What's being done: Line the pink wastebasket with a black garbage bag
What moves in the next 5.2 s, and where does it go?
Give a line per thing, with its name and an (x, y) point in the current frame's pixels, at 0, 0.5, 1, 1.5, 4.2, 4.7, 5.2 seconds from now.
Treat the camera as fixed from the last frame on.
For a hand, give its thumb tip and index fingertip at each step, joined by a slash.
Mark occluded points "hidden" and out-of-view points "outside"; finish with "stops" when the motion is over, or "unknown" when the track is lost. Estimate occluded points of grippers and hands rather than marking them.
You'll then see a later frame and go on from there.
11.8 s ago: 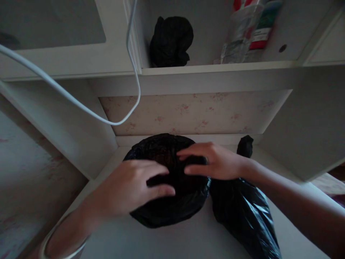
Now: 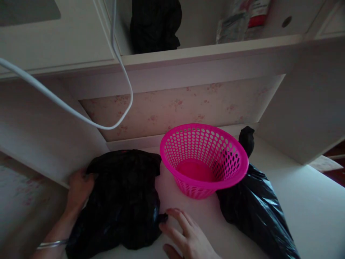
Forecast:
black garbage bag: (119, 201) (113, 203) (124, 194) (127, 182) (132, 221) stops
black garbage bag with long handles: (254, 201) (254, 201) (254, 201) (254, 201) hidden (208, 165) (196, 174)
left hand: (100, 167)/(97, 167) (156, 174)/(160, 167) (141, 143)/(138, 141) (145, 179)/(144, 168) (165, 203)/(172, 196) (172, 150)/(174, 151) (174, 162)/(182, 168)
right hand: (166, 247)/(160, 231) (156, 241)/(155, 235) (159, 243)/(167, 245) unknown

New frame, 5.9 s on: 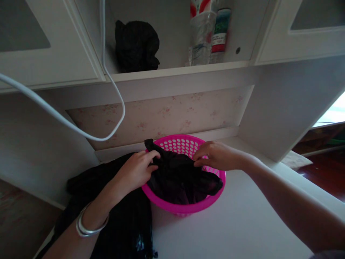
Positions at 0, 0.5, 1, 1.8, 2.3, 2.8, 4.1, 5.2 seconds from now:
black garbage bag with long handles: (181, 177) (174, 180) (178, 181) (180, 182) (182, 171) (185, 170) (184, 173) (176, 193)
left hand: (153, 165)/(159, 159) (144, 162)/(151, 162) (158, 167)/(161, 169) (171, 162)/(169, 153) (135, 149)/(138, 146) (172, 203)/(189, 196) (177, 235)/(184, 234) (152, 220)/(153, 221)
right hand: (193, 165)/(196, 168) (182, 176)/(172, 157) (186, 160)/(182, 164) (187, 160)/(177, 160) (218, 147)/(215, 145) (212, 169)/(203, 166) (181, 207)/(176, 204) (217, 226)/(222, 232)

